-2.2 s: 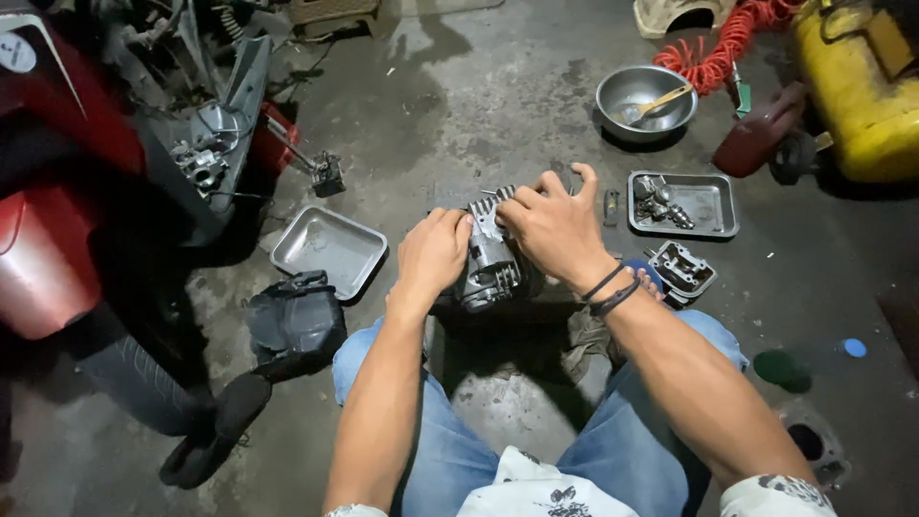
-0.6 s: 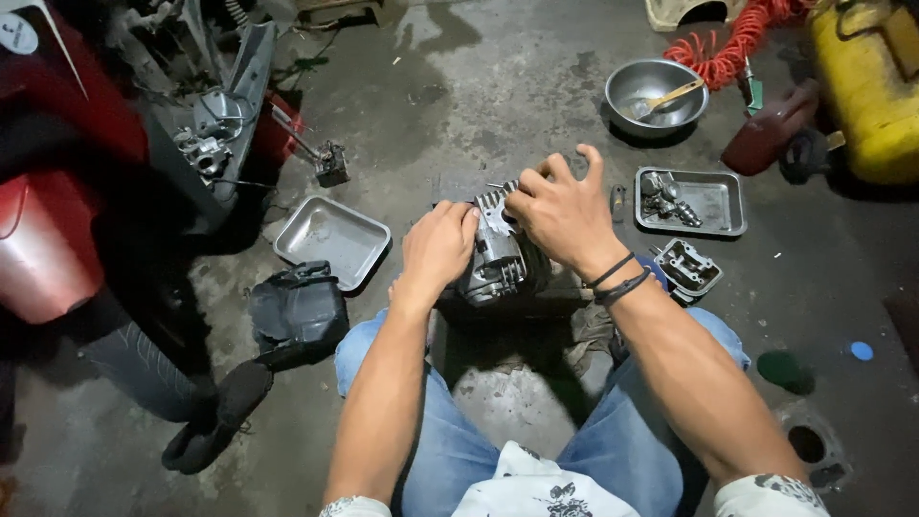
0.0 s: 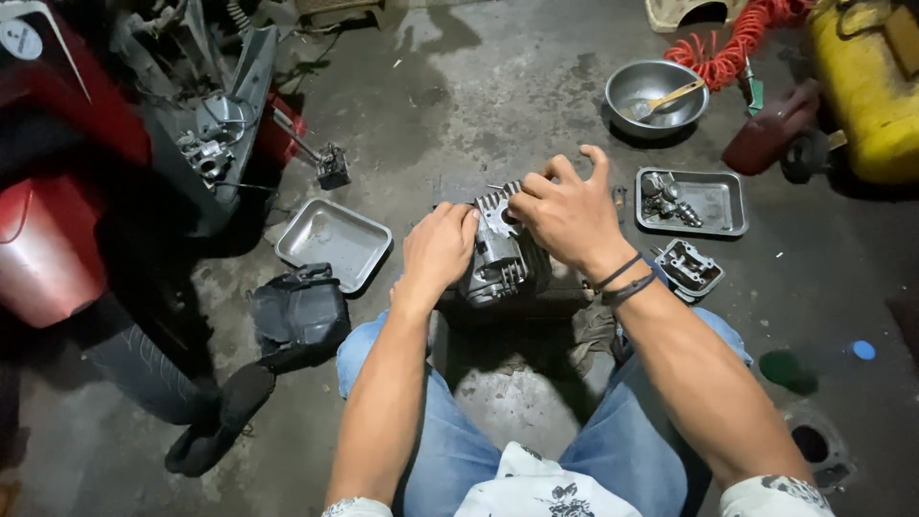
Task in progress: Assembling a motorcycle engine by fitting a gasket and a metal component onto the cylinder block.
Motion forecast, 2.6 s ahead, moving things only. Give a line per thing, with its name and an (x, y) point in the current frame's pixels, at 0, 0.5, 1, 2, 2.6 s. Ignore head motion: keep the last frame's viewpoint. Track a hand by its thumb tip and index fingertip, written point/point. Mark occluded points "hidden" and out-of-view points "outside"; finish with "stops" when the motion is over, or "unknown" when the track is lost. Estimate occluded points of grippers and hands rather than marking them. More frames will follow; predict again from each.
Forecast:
right hand: (513, 200)/(526, 202) (507, 192)/(520, 193) (510, 195)/(520, 200) (508, 208)/(503, 199) (513, 207)/(511, 204)

